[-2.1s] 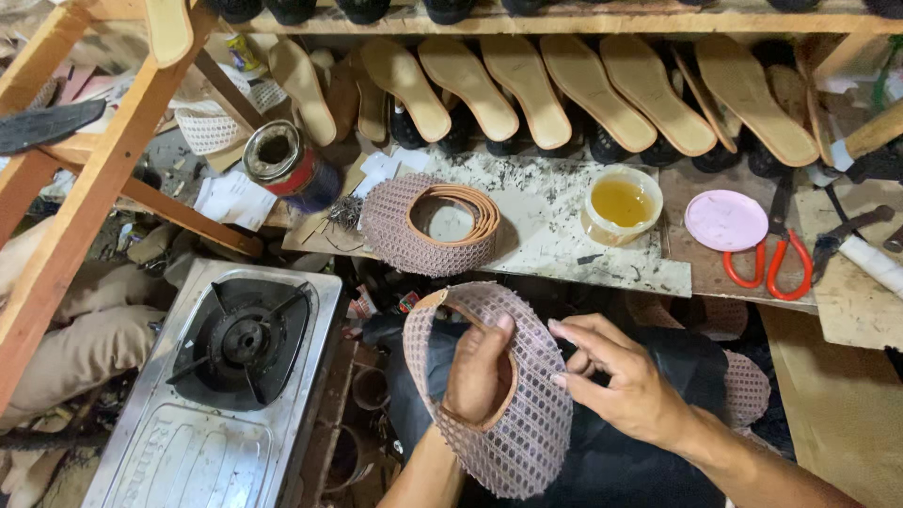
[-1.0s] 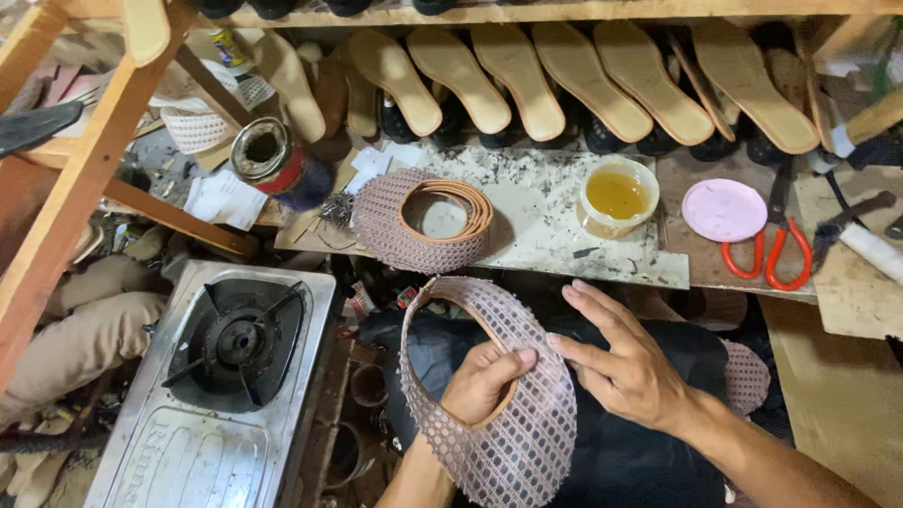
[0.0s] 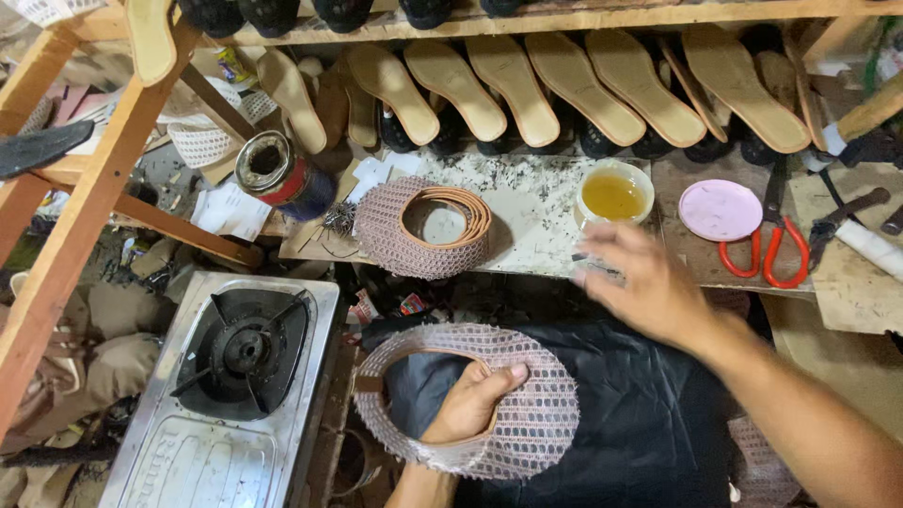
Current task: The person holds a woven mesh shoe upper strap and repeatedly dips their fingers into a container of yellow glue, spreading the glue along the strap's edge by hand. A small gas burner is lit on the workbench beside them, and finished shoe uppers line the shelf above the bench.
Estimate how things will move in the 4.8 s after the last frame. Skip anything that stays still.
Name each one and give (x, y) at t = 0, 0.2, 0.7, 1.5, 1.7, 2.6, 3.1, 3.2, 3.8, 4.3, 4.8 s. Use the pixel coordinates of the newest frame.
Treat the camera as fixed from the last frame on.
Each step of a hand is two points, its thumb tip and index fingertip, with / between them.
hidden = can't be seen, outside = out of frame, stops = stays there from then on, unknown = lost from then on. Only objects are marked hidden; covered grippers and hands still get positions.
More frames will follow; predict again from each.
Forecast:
pink woven mesh shoe upper: (497, 405) (503, 411) (503, 409) (500, 431) (499, 422) (500, 431) (504, 405) (503, 406) (519, 410) (512, 411) (487, 390)
left hand: (522, 370)/(539, 367) (524, 379)/(543, 376) (522, 381)/(544, 376) (514, 372)/(534, 359) (517, 373)/(531, 350) (508, 376)/(527, 367) (482, 348)/(501, 334) (482, 353)/(490, 332) (517, 376)/(530, 341) (507, 370)/(520, 334) (456, 337)/(468, 316)
right hand: (581, 282)/(578, 247) (592, 238)/(604, 191) (594, 397)/(568, 373) (590, 389)/(575, 357) (586, 377)/(571, 346) (587, 354)/(553, 333) (600, 241)/(614, 198) (605, 231)/(620, 198) (581, 356)/(553, 336) (586, 366)/(558, 354) (585, 354)/(560, 338)

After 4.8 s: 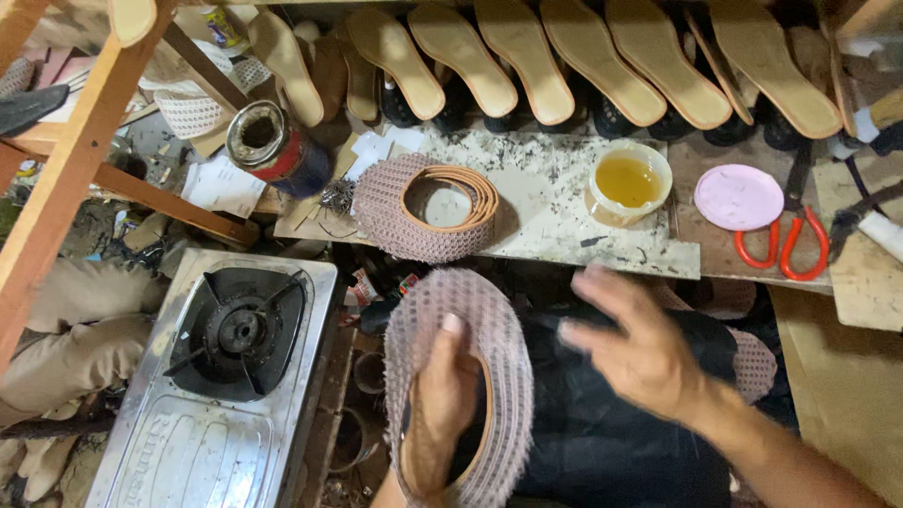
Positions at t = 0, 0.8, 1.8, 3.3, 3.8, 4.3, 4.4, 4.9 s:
pink woven mesh shoe upper: (488, 378) (512, 375) (520, 371) (513, 368) (487, 348) (493, 353) (486, 340) (504, 337)
left hand: (458, 324)/(470, 302) (508, 347)/(519, 333) (511, 330)/(530, 320) (528, 332)/(543, 339) (534, 344)/(541, 342) (498, 343)/(510, 339) (495, 337)/(507, 342) (535, 344)/(552, 344)
right hand: (590, 344)/(565, 328) (600, 319)/(592, 300) (568, 372)/(559, 332) (597, 349)/(568, 331) (565, 356)/(561, 300) (607, 216)/(621, 180) (616, 212)/(631, 200) (583, 356)/(554, 331)

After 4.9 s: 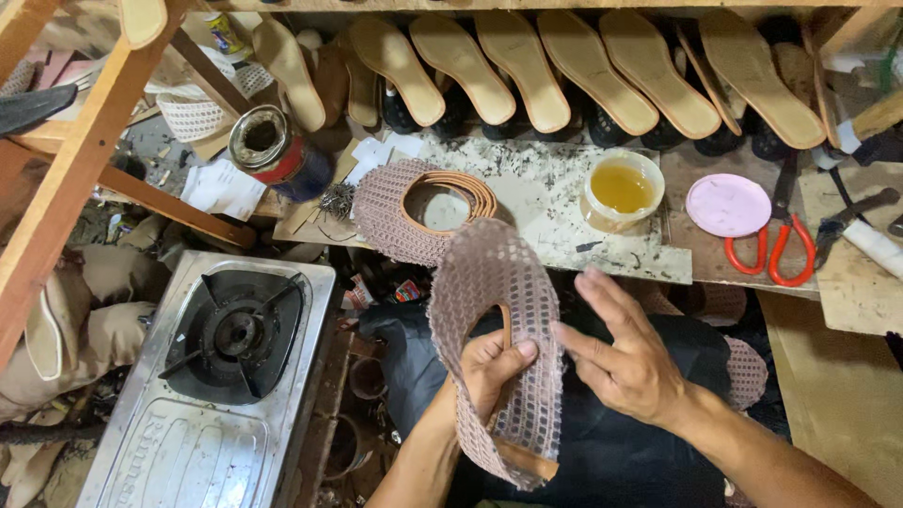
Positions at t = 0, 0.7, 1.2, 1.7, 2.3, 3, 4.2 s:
pink woven mesh shoe upper: (501, 339) (485, 328) (496, 402) (480, 357) (506, 359) (421, 332) (795, 505)
left hand: (531, 345)/(548, 346) (505, 318)/(518, 322) (495, 341)/(507, 342) (510, 333)/(515, 285) (517, 321)/(525, 308) (522, 346)/(549, 335) (480, 303)/(479, 286)
right hand: (578, 358)/(550, 332) (568, 386)/(558, 349) (611, 237)/(622, 198) (568, 378)/(532, 353) (577, 400)/(554, 392) (559, 457)/(616, 364) outside

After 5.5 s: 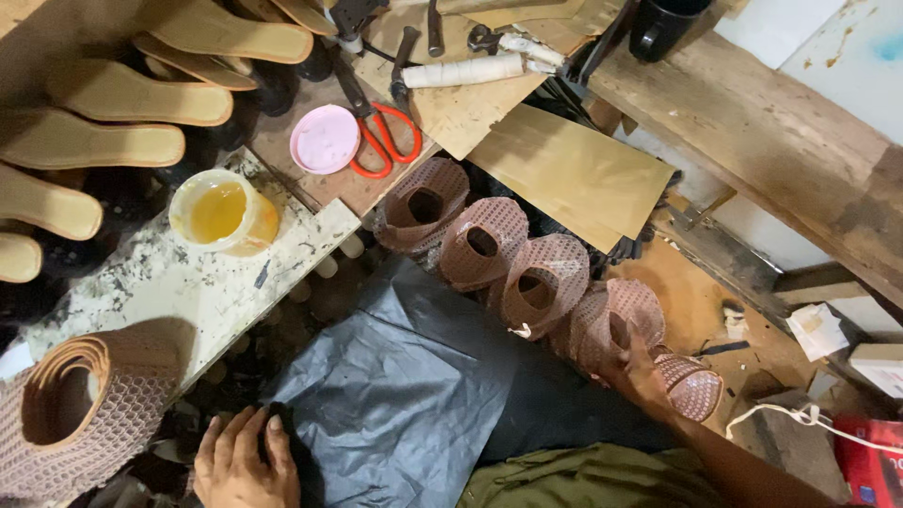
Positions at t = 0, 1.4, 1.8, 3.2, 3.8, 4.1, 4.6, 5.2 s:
pink woven mesh shoe upper: (628, 319) (646, 323) (648, 328) hidden hidden hidden hidden hidden
right hand: (587, 352)/(608, 309) (629, 368)/(628, 336) (631, 363)/(625, 331) (521, 299)/(511, 265) (448, 336)/(440, 278) (457, 329)/(450, 276) (400, 337)/(374, 297) (416, 369)/(391, 347)

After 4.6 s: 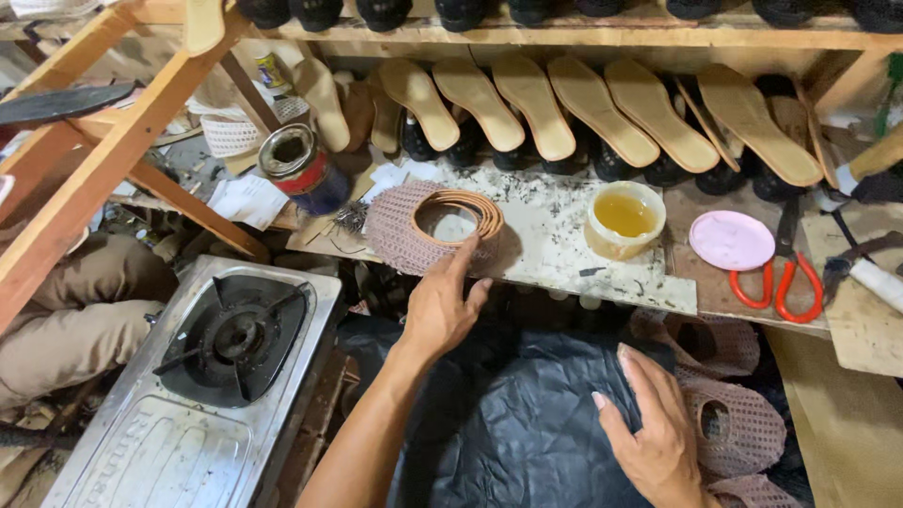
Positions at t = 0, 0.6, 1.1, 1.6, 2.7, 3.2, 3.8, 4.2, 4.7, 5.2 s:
pink woven mesh shoe upper: (426, 230) (426, 230) (430, 227) (508, 335) (380, 453) (453, 480) (458, 477) (499, 496) outside (488, 476)
left hand: (486, 284)/(472, 233) (490, 298)/(474, 255) (485, 280)/(474, 270) (478, 408)/(472, 402) (451, 407)/(462, 393) (483, 446)/(495, 436) (487, 404)/(498, 404) (514, 419)/(523, 419) (518, 439)/(526, 432) (502, 414)/(501, 408)
right hand: (603, 402)/(625, 358) (580, 433)/(587, 398) (584, 437)/(588, 404) (595, 440)/(613, 405) (590, 408)/(586, 345) (603, 253)/(624, 215) (615, 320)/(621, 310) (580, 463)/(548, 431) (594, 485)/(557, 464) (662, 390)/(649, 356)

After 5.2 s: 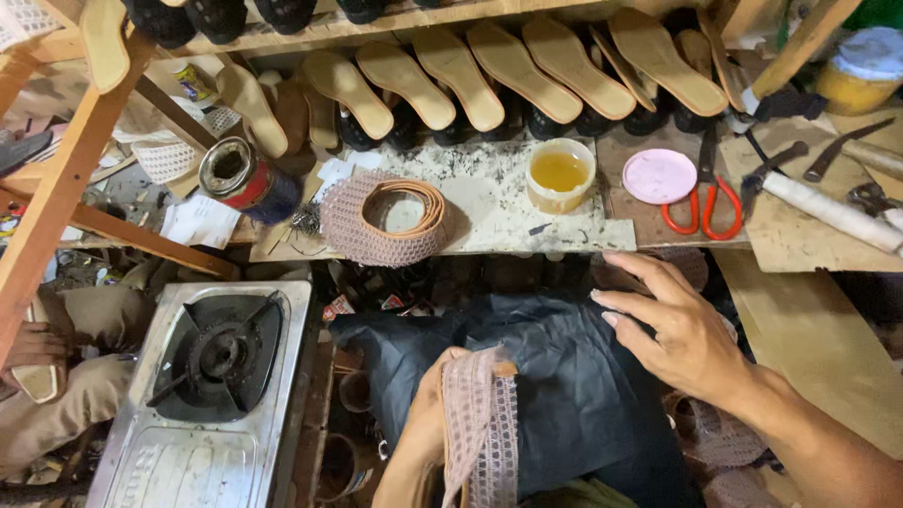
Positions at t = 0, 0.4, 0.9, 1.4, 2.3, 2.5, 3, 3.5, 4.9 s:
pink woven mesh shoe upper: (480, 429) (467, 395) (454, 376) (467, 364) (453, 394) (455, 395) (449, 392) (426, 382) (453, 354)
left hand: (483, 373)/(482, 368) (475, 344)/(482, 336) (472, 327)/(488, 322) (486, 308)/(501, 300) (445, 351)/(452, 344) (446, 356)/(453, 346) (449, 354)/(454, 346) (438, 339)/(453, 331) (452, 283)/(458, 266)
right hand: (614, 323)/(600, 295) (565, 221)/(571, 191) (577, 217)/(586, 199) (532, 338)/(510, 301) (568, 256)/(574, 215) (574, 240)/(573, 198) (583, 256)/(579, 215) (559, 213)/(572, 189) (557, 219)/(566, 179)

